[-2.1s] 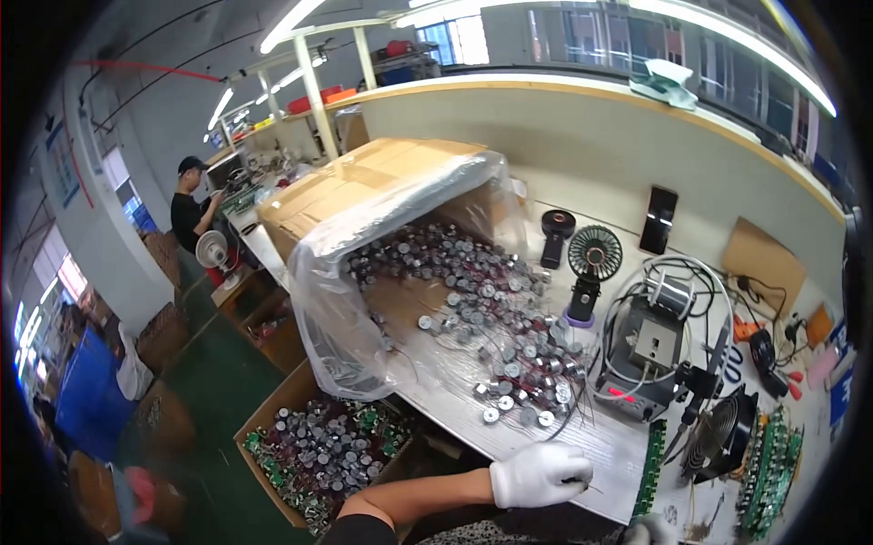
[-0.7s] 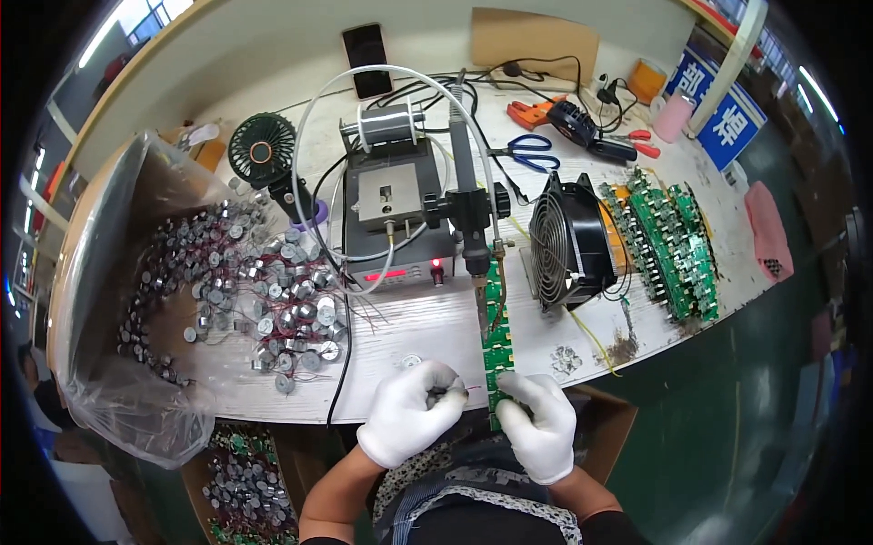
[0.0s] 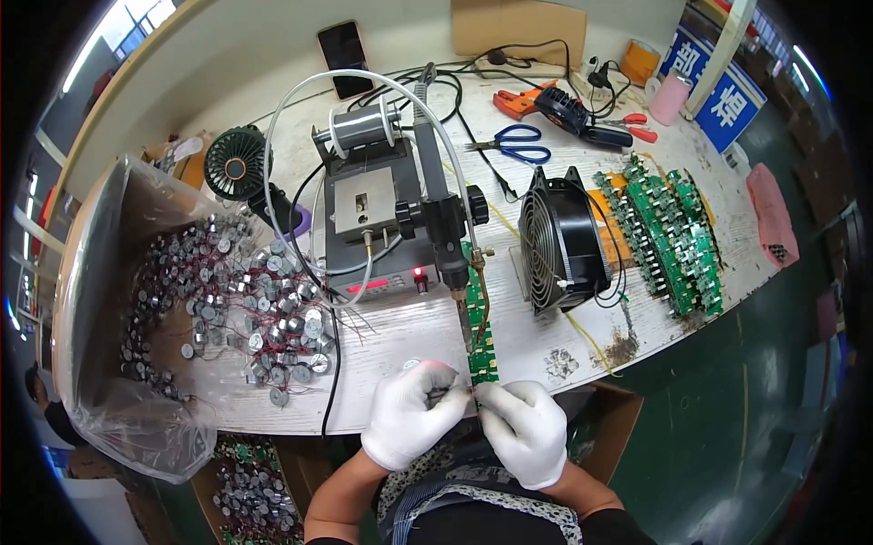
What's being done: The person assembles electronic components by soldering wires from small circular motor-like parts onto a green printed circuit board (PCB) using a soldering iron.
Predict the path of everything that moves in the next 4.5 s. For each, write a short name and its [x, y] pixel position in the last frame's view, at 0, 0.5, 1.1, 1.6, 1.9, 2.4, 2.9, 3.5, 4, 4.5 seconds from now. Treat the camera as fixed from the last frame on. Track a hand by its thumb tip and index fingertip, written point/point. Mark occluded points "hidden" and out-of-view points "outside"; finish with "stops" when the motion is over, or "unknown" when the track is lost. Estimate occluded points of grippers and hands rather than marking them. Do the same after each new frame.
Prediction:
long green circuit board strip: [480, 331] [481, 329] [486, 276] [498, 261] [507, 254] [497, 263] [487, 271] [498, 254] [491, 263] [485, 268]
left hand: [462, 390]/[451, 387] [450, 382]/[448, 385] [449, 368]/[447, 367] [455, 360]/[449, 358] [458, 356]/[449, 357] [458, 360]/[448, 360] [457, 365]/[451, 363] [455, 352]/[448, 354] [453, 356]/[448, 358] [457, 364]/[449, 361]
right hand: [489, 407]/[484, 387] [486, 392]/[500, 355] [486, 377]/[492, 334] [484, 366]/[498, 324] [488, 364]/[506, 318] [487, 363]/[501, 321] [486, 369]/[495, 328] [487, 360]/[502, 317] [485, 360]/[497, 321] [483, 367]/[493, 325]

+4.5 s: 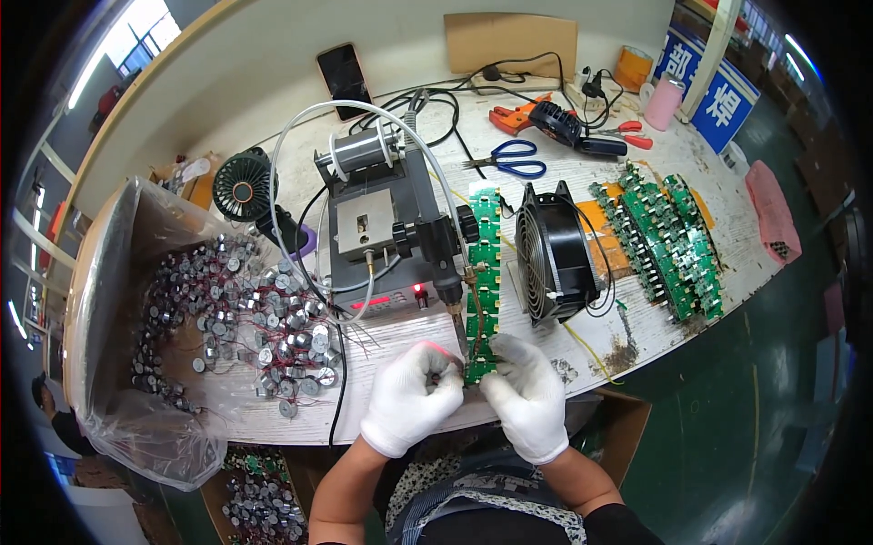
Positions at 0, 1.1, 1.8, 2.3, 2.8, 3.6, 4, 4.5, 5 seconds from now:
long green circuit board strip: [483, 282] [485, 283] [489, 279] [483, 290] [492, 331] [486, 330] [478, 343] stops
small round silver wired motor: hidden hidden hidden hidden hidden [294, 366] [398, 400] [400, 384] [403, 368]
left hand: [457, 376]/[450, 372] [455, 376]/[446, 371] [456, 373]/[447, 368] [460, 377]/[454, 374] [325, 377]/[316, 376] [325, 384]/[316, 369] [396, 407]/[368, 370] [432, 428]/[437, 420] [452, 416]/[452, 406]
right hand: [483, 378]/[492, 337] [482, 379]/[492, 340] [486, 378]/[497, 336] [487, 379]/[493, 340] [508, 402]/[501, 379] [497, 404]/[492, 392] [481, 412]/[477, 395] [475, 418]/[478, 407] [477, 412]/[474, 403]

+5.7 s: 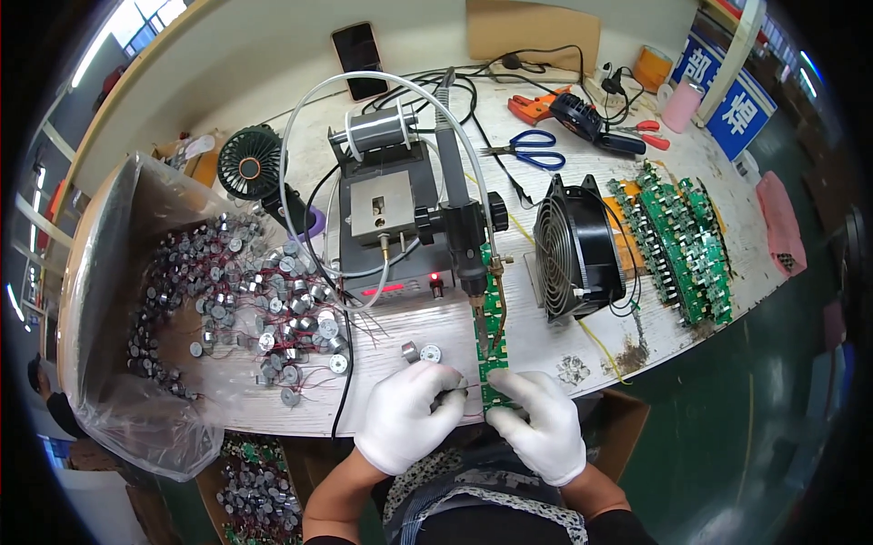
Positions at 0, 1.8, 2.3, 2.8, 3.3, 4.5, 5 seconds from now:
long green circuit board strip: [490, 334] [490, 334] [505, 322] [494, 307] [497, 287] [497, 292] [501, 285]
left hand: [457, 393]/[456, 385] [460, 396]/[455, 397] [465, 392]/[461, 390] [468, 380]/[465, 385] [470, 359]/[461, 369] stops
right hand: [495, 413]/[495, 379] [495, 414]/[489, 389] [495, 413]/[506, 380] [490, 392]/[510, 354] [493, 373]/[512, 333] [493, 374]/[514, 337] [491, 384]/[517, 343]

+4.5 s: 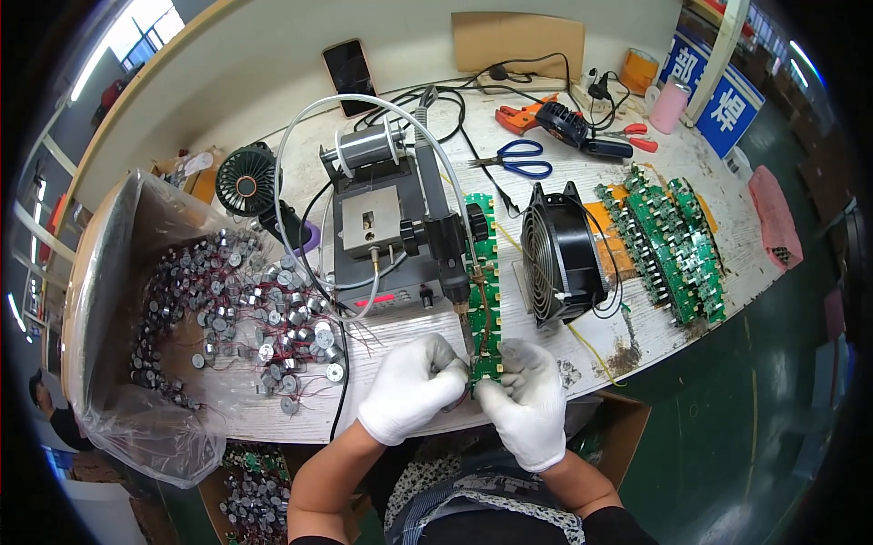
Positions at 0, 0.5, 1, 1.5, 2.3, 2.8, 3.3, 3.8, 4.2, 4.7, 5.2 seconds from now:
long green circuit board strip: [484, 300] [488, 293] [483, 311] [490, 338] [482, 343] [484, 342] [482, 346] [481, 348] [488, 347] [475, 356] [474, 356]
small round silver wired motor: [334, 372] [334, 372] [334, 372] [334, 372] [362, 369] [419, 409] [417, 391] [415, 372] stops
left hand: [461, 372]/[454, 381] [461, 372]/[453, 378] [460, 378]/[454, 384] [446, 395]/[440, 391] [377, 373]/[352, 360] [418, 408]/[409, 416] [436, 448]/[448, 444] [457, 421]/[461, 410] [454, 404]/[452, 397] stops
right hand: [482, 380]/[503, 343] [482, 389]/[506, 348] [481, 394]/[501, 352] [495, 404]/[511, 362] [488, 412]/[481, 397] [483, 417]/[481, 399] [481, 421]/[480, 406] [480, 418]/[481, 404] [492, 426]/[496, 402] [490, 422]/[491, 381] [490, 423]/[486, 387]

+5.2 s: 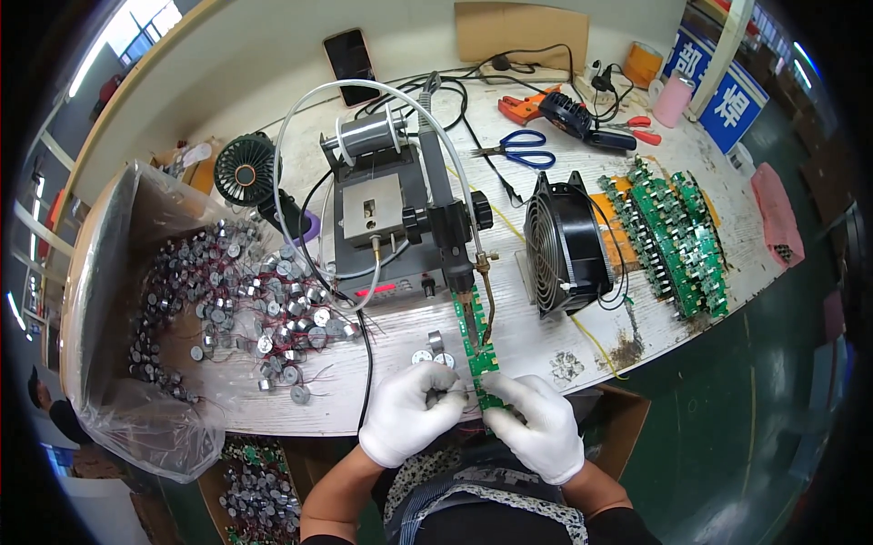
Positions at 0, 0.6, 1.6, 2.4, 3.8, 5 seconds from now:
long green circuit board strip: [477, 347] [477, 346] [494, 334] [485, 317] stops
left hand: [461, 393]/[454, 388] [458, 401]/[453, 395] [464, 390]/[461, 386] [458, 360]/[455, 365] [462, 361]/[453, 364] [467, 368]/[461, 373]
right hand: [492, 415]/[489, 379] [493, 416]/[490, 377] [495, 418]/[507, 377] [486, 381]/[499, 335] [487, 387]/[504, 341] [486, 393]/[511, 331]

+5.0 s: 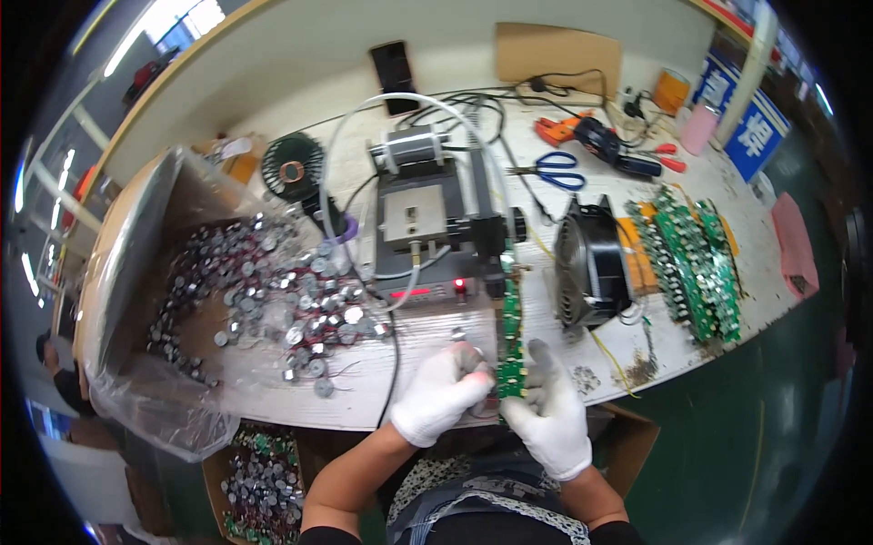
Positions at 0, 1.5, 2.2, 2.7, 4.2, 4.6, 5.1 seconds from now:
long green circuit board strip: [511, 334] [508, 344] [511, 345] [512, 345] [494, 349] [496, 349] [507, 354]
small round silver wired motor: hidden [358, 353] [346, 401] hidden [417, 366] [425, 367] [427, 367]
left hand: [489, 376]/[482, 380] [360, 359]/[350, 350] [363, 399]/[335, 382] [385, 401]/[366, 398] [443, 396]/[446, 379] [478, 412]/[476, 400] [475, 399]/[469, 388]
right hand: [504, 402]/[533, 344] [509, 407]/[520, 355] [509, 413]/[510, 395] [509, 411]/[509, 394] [495, 411]/[494, 403] [500, 416]/[501, 399] [509, 420]/[509, 391]

